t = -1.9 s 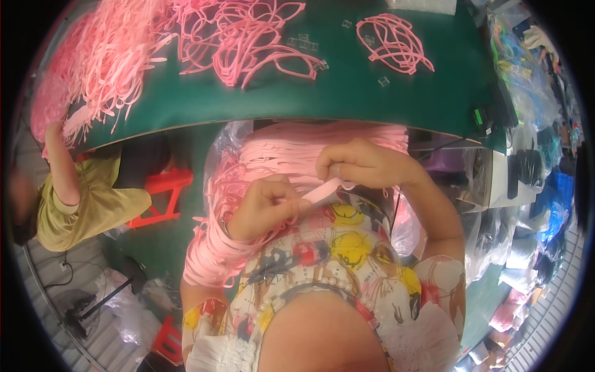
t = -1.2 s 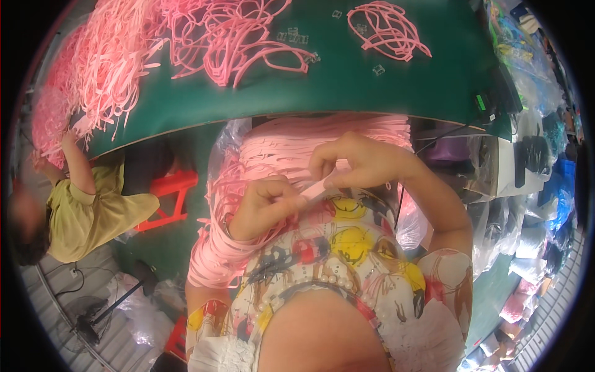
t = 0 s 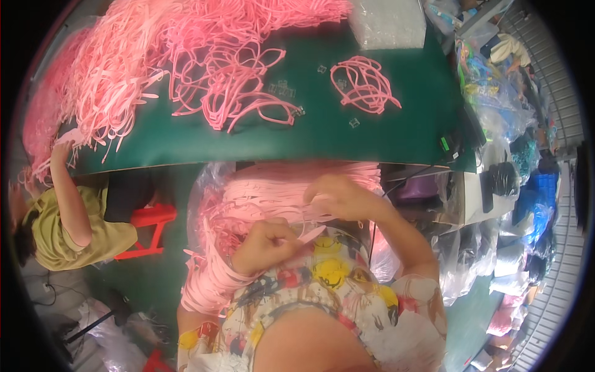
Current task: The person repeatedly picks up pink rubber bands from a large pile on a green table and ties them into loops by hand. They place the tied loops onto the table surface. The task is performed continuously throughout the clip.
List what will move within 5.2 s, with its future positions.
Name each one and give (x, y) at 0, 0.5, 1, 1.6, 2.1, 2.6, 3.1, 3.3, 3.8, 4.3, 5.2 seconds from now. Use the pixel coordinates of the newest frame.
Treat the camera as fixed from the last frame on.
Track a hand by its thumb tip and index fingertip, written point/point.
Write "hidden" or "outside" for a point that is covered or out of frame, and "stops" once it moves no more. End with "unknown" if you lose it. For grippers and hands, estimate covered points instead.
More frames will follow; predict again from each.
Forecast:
pink rubber strap: (311, 234) (307, 231) (282, 225) (290, 233) (286, 240) (296, 233) (283, 226) (283, 222) (279, 211) (279, 215) (288, 226)
clear plastic buckle: (354, 123) (339, 156) hidden hidden hidden hidden hidden hidden hidden hidden hidden
left hand: (297, 246)/(295, 246) (294, 243)/(292, 243) (287, 235)/(286, 240) (283, 235)/(286, 240) (283, 238)/(285, 243) (288, 234)/(292, 229) (286, 228)/(290, 218) (287, 226)/(290, 216) (277, 215)/(280, 209) (282, 218)/(284, 222) (288, 234)/(290, 229)
right hand: (317, 198)/(311, 194) (338, 166)/(342, 151) (287, 223)/(287, 216) (297, 233)/(293, 227) (299, 241)/(295, 236) (302, 237)/(296, 228) (295, 230)/(299, 224) (296, 227)/(295, 225) (286, 210)/(288, 206) (288, 218)/(288, 214) (286, 216)/(287, 225)

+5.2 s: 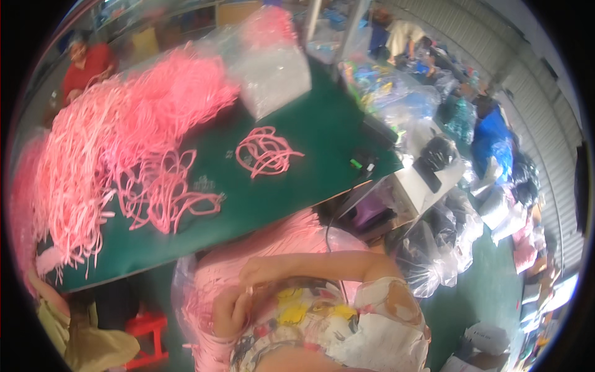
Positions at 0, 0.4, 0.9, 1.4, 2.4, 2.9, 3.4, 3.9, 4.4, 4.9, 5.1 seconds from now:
pink rubber strap: (249, 291) (243, 287) (241, 281) (265, 265) (225, 268) (244, 276) (239, 276) (241, 277) (239, 272) (251, 276) (256, 280)
pink goggle frame: hidden (246, 301) (239, 298) (202, 212) (265, 279) (260, 278) (254, 286) (257, 277) (260, 266) (270, 263) (275, 268)
left hand: (250, 297)/(251, 292) (235, 283)/(245, 287) (228, 284)/(222, 275) (235, 287)/(249, 278) (198, 278)/(214, 276) (225, 276)/(229, 266) (238, 287)/(235, 266) (235, 279)/(238, 268) (218, 271)/(236, 271) (240, 286)/(241, 288) (246, 288)/(242, 289)
right hand: (245, 284)/(249, 291) (248, 280)/(244, 278) (248, 272)/(248, 269) (261, 204)/(257, 220) (277, 266)/(269, 264) (261, 286)/(239, 253) (262, 295)/(234, 265) (246, 292)/(225, 267) (256, 281)/(239, 263) (268, 277)/(255, 263) (273, 281)/(261, 270)

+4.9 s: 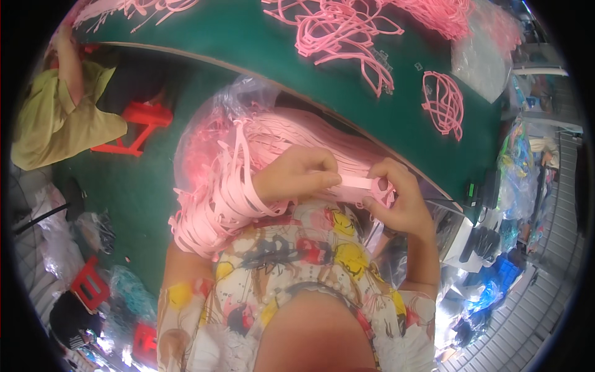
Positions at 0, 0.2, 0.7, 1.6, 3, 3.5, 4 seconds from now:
pink rubber strap: (354, 185) (352, 192) (349, 195) (354, 200) (364, 194) (362, 197) (360, 197)
clear plastic buckle: (390, 89) (390, 89) (390, 89) (390, 89) (395, 98) (389, 117) (386, 114)
left hand: (334, 183)/(330, 184) (337, 191)/(329, 187) (333, 204)/(330, 194) (339, 186)/(344, 179) (382, 113)/(392, 101) (377, 123)/(385, 116) (378, 123)/(384, 108)
right hand: (366, 201)/(371, 179) (362, 208)/(365, 189) (366, 203)/(366, 203) (373, 207)/(373, 210) (384, 203)/(386, 205) (380, 204)/(383, 207) (377, 203)/(379, 206)

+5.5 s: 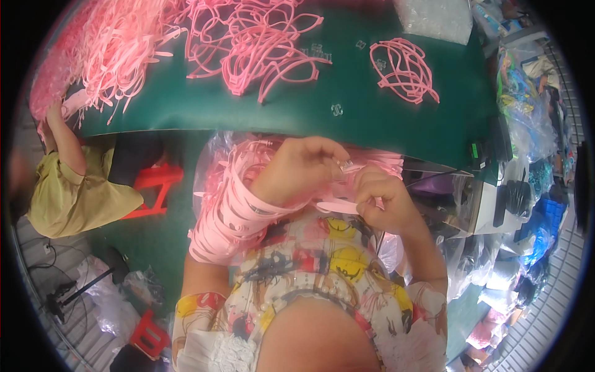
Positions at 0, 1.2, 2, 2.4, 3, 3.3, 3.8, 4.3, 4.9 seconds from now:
pink rubber strap: (338, 206) (340, 218) (342, 212) (337, 226) (342, 213) (336, 205) (318, 221) (311, 206) (240, 206)
clear plastic buckle: (345, 164) (344, 208) (336, 209) (338, 220) hidden hidden hidden hidden hidden
left hand: (338, 172)/(344, 160) (334, 210)/(342, 204) (335, 215)/(337, 215) (333, 228)/(334, 232) (327, 212)/(332, 217) (326, 206)/(329, 203) (313, 216)/(314, 223) (307, 207)/(307, 202) (222, 199)/(235, 169)
right hand: (362, 208)/(363, 210) (357, 212)/(358, 213) (351, 210)/(351, 211) (348, 218)/(350, 215) (338, 222)/(337, 207) (335, 210)/(336, 197) (329, 223)/(323, 220) (319, 211)/(315, 205) (262, 236)/(256, 226)

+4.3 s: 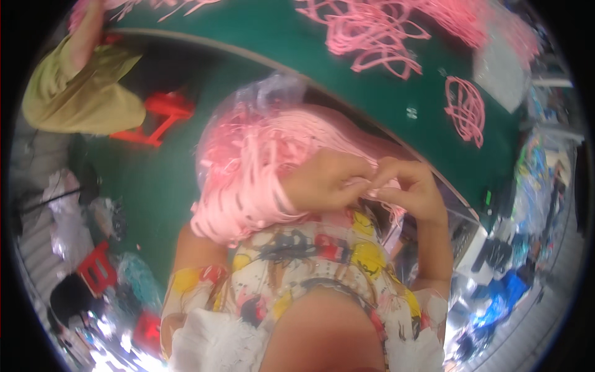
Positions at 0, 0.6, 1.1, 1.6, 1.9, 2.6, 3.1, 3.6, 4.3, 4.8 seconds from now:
pink rubber strap: (370, 186) (301, 159) hidden hidden hidden hidden hidden hidden hidden hidden
pink goggle frame: (386, 61) (386, 61) (386, 61) (387, 63) (387, 72) (392, 76) (423, 117) (380, 170) (327, 156) (349, 189)
left hand: (368, 186)/(367, 182) (297, 142)/(323, 118) (359, 172)/(369, 159) (362, 58)/(381, 49) (375, 53)/(383, 47) (379, 42)/(380, 35) (383, 58)/(389, 47) (363, 178)/(376, 146) (328, 119)/(346, 114) (350, 184)/(361, 187)
right hand: (376, 194)/(374, 187) (305, 199)/(298, 188) (313, 202)/(314, 192) (410, 70)/(409, 64) (413, 79)/(412, 74) (423, 89)/(421, 82) (443, 137)/(442, 129) (402, 183)/(402, 175) (409, 192)/(410, 187) (395, 194)/(399, 188)

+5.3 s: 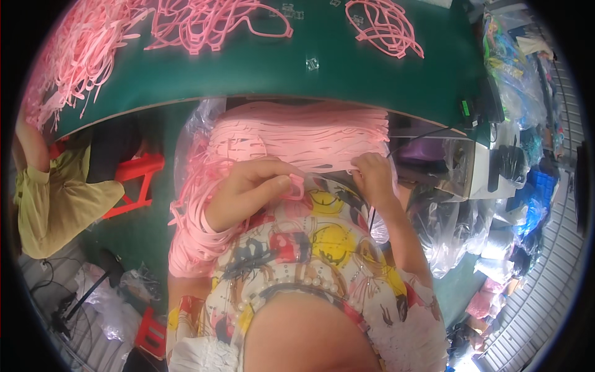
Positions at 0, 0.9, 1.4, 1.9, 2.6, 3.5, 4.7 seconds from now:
pink goggle frame: (294, 186) (302, 180) (271, 191) (277, 189) (257, 192) (238, 205) hidden
pink rubber strap: (342, 171) (357, 189) (292, 168) (282, 173) (268, 165) (275, 172) (291, 173)
clear plastic buckle: (312, 64) (312, 64) (312, 64) (312, 64) (312, 64) (312, 64) (327, 68)
left hand: (285, 183)/(301, 178) (299, 175)/(307, 172) (259, 178)/(273, 173) (267, 177)/(278, 175) (246, 167)/(256, 167) (256, 189)/(260, 190) (274, 190)/(274, 194)
right hand: (356, 172)/(354, 164) (369, 181)/(349, 181) (300, 166)/(306, 177) (286, 175)/(292, 180) (280, 156)/(282, 158) (292, 148)/(285, 153) (326, 74)/(326, 63)

